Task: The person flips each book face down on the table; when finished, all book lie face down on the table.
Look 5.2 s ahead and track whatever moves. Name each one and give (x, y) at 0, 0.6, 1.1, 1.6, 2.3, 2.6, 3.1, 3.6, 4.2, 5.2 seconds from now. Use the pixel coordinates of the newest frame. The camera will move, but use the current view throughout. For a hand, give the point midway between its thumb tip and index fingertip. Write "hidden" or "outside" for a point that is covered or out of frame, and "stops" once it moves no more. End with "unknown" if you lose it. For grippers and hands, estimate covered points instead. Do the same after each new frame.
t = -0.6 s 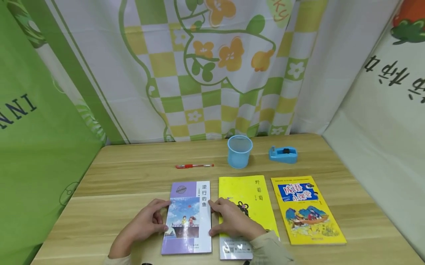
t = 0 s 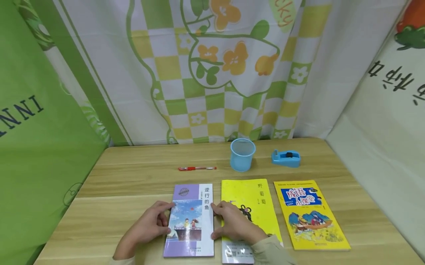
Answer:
left hand: (176, 215) (175, 207) (175, 205) (174, 202) (174, 202) (174, 202) (176, 203) stops
right hand: (213, 219) (214, 219) (212, 218) (207, 219) (205, 217) (197, 214) (187, 213) stops

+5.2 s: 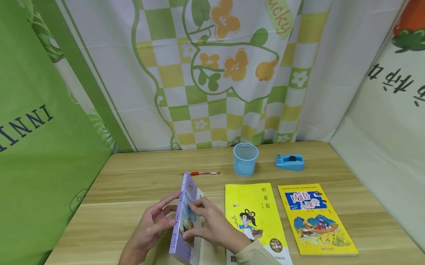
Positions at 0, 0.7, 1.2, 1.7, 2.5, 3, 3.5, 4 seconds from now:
purple book: (189, 219) (187, 219) (187, 219) (187, 220) (187, 219) (194, 219) (199, 218) (200, 218)
left hand: (182, 205) (184, 207) (184, 206) (184, 206) (186, 206) (193, 208) (201, 212) (201, 212)
right hand: (189, 216) (190, 217) (189, 214) (189, 210) (189, 210) (197, 209) (203, 209) (205, 208)

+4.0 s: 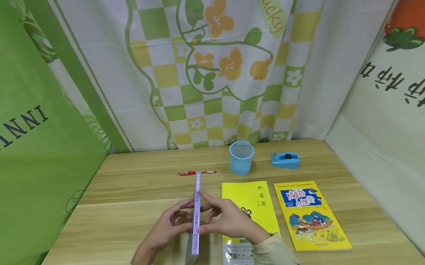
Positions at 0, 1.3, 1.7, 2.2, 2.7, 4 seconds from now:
right hand: (201, 207) (201, 207) (205, 207) (213, 211) (212, 215) (217, 230)

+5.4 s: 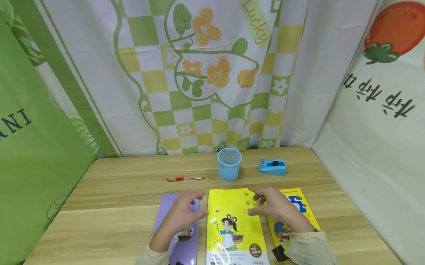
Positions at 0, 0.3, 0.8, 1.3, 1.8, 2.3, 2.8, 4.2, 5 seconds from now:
yellow book with cartoon girl and white bottom band: (234, 230) (234, 230) (234, 230) (234, 229) (233, 228) (235, 224) (234, 223) (229, 222) (226, 222)
left hand: (210, 203) (211, 203) (213, 215) (217, 214) (218, 211) (216, 204) (213, 201) (213, 198) (215, 195)
right hand: (249, 199) (250, 199) (249, 210) (243, 216) (236, 221) (234, 217) (233, 216) (230, 212) (227, 212)

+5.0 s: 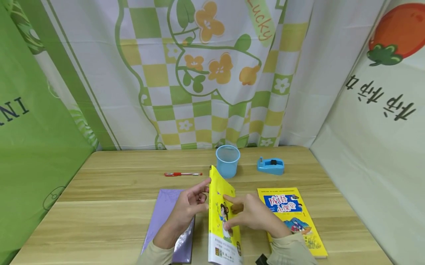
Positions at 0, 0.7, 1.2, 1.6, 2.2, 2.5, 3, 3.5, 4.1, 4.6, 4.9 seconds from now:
left hand: (213, 192) (215, 192) (218, 193) (219, 193) (220, 192) (221, 193) (222, 193) (223, 192) (223, 192) (224, 194) (226, 196)
right hand: (224, 208) (224, 209) (222, 210) (222, 210) (223, 203) (224, 202) (224, 202) (225, 202) (225, 200) (228, 200) (229, 200)

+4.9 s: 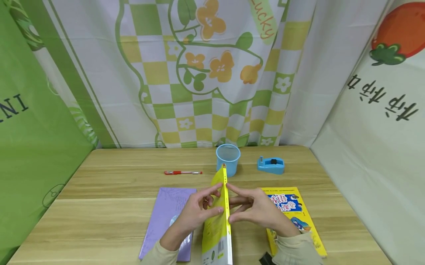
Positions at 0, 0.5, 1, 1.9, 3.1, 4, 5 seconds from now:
yellow book with cartoon girl and white bottom band: (218, 219) (221, 219) (224, 220) (229, 221) (226, 223) stops
left hand: (226, 195) (228, 199) (229, 203) (226, 209) (220, 212) (217, 211) (248, 207)
right hand: (229, 199) (232, 200) (239, 202) (250, 209) (250, 216) (247, 215) (263, 209)

